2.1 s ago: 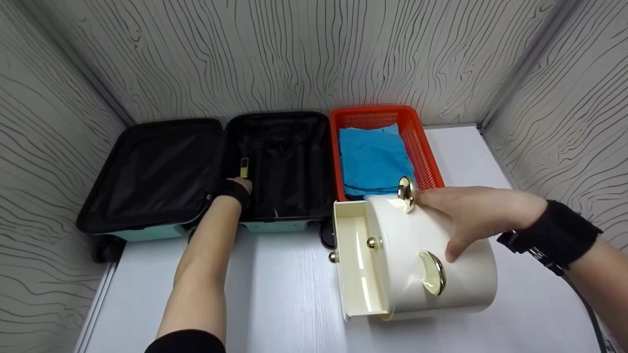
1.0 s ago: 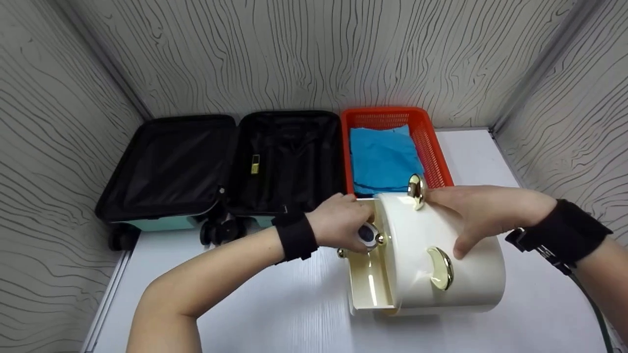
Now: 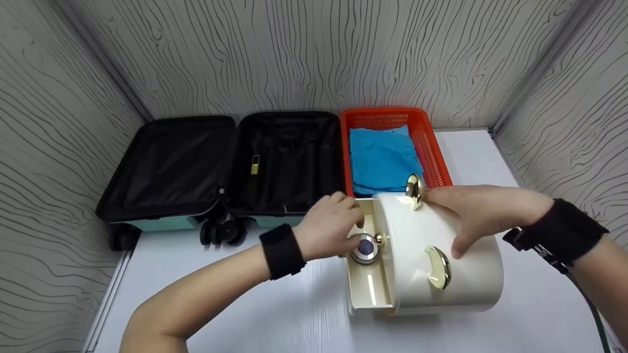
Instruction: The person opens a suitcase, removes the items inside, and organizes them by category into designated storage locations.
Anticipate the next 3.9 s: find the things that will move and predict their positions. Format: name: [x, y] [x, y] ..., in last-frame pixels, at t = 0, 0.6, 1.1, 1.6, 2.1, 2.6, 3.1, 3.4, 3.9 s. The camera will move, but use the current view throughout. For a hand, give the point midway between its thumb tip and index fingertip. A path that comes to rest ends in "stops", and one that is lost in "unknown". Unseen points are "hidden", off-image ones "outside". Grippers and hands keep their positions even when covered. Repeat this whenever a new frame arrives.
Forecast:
left hand: [363, 242] [356, 264] [384, 266] [377, 271] [378, 271] [360, 271] [361, 271] [361, 268] [287, 183]
right hand: [441, 237] [441, 237] [443, 237] [446, 241] [447, 240] [449, 242] [454, 239] stops

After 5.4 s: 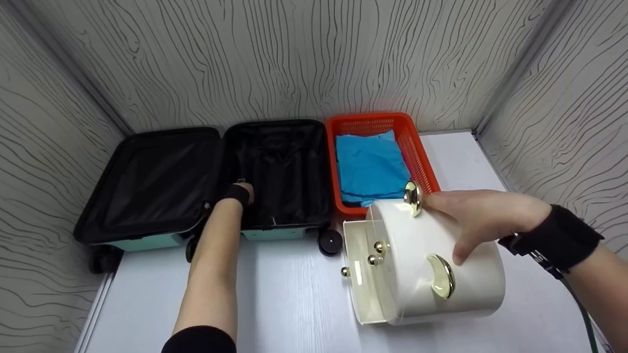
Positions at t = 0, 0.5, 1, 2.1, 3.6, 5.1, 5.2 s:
gold and black lipstick: hidden hidden [255, 190] [361, 263] [360, 270] hidden hidden
right hand: [442, 244] [442, 245] [444, 247] [442, 244] [442, 245] [434, 228] [429, 222]

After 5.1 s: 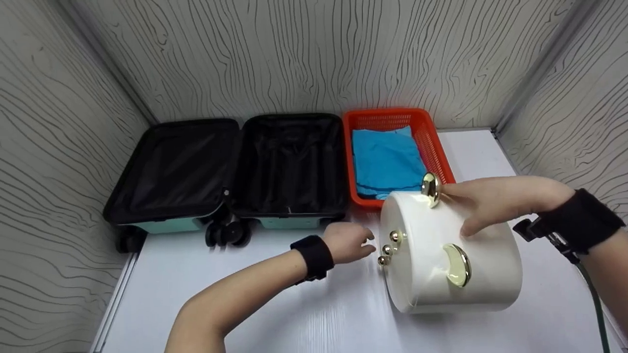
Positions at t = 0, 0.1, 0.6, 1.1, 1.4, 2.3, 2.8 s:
cream cosmetic organizer with drawers: [451, 253] [451, 253] [452, 252] [469, 259] [488, 258] [524, 209] hidden
left hand: [377, 253] [372, 240] [317, 172] unknown
right hand: [450, 219] [445, 213] [447, 199] [465, 202] [487, 194] [516, 174] unknown

